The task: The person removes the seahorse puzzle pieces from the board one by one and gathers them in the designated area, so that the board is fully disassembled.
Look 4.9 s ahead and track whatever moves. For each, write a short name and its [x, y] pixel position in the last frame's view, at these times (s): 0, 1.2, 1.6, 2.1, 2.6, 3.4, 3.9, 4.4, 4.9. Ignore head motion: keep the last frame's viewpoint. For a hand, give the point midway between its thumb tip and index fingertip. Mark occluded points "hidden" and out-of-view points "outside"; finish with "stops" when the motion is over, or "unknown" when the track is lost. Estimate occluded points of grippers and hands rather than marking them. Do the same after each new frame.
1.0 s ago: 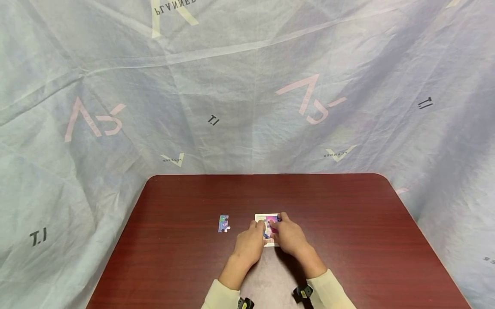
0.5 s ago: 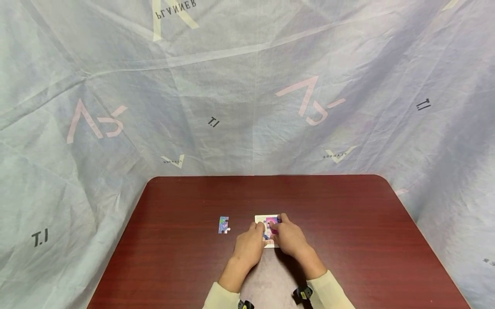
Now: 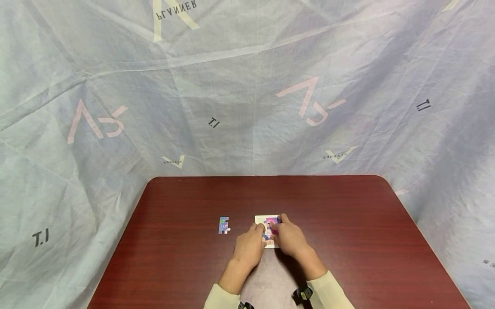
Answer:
blue and sand-colored corner puzzle piece: [264, 238] [264, 237] [261, 236] [258, 235] [254, 236] [248, 235] [241, 236] [230, 235] [225, 233]
left hand: [267, 238] [268, 236] [266, 234] [262, 233] [258, 234] [248, 233] [242, 234] [232, 232] [226, 229]

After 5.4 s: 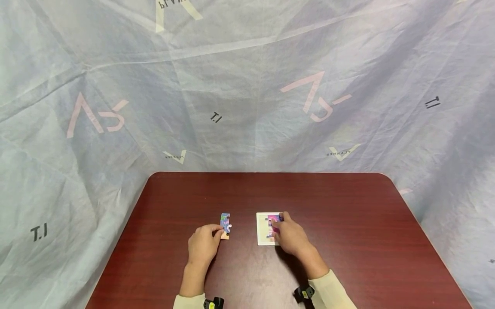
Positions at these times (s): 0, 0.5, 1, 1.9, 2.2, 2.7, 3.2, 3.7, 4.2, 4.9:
left hand: [225, 230] [223, 230] [223, 230] [233, 229] [241, 231] [261, 235] [272, 239] stops

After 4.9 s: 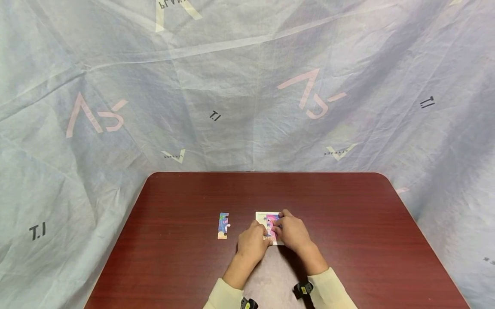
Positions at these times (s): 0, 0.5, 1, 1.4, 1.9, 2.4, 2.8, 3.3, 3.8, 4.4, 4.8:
right hand: [276, 228] [276, 229] [277, 229] [276, 229] [281, 229] [280, 229] [280, 231] [282, 234] stops

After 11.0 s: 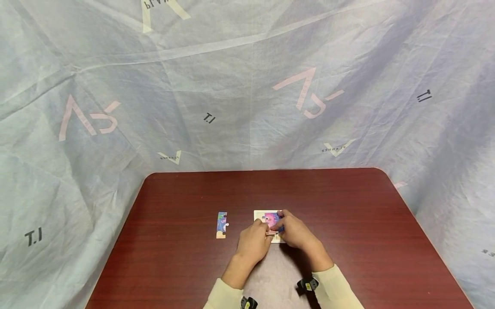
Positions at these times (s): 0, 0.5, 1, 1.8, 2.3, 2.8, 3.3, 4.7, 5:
pink seahorse-tail puzzle piece: [271, 233] [271, 234] [270, 235] [269, 236] [267, 234] [261, 235] [250, 237] [233, 235] [232, 234]
left hand: [272, 236] [272, 236] [271, 236] [269, 240] [269, 235] [263, 234] [253, 236] [234, 232] [232, 231]

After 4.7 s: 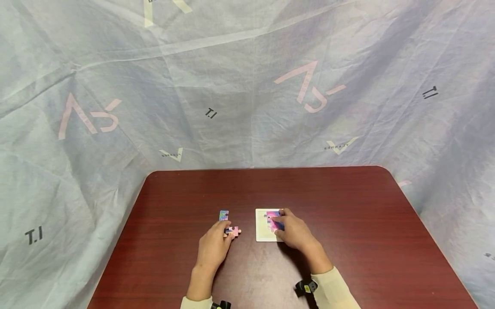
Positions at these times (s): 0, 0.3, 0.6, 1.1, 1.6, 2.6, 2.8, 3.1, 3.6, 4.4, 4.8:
left hand: [235, 229] [233, 229] [232, 228] [234, 228] [233, 229] [246, 229] [250, 229] [259, 231] [270, 232] [274, 227] [275, 227]

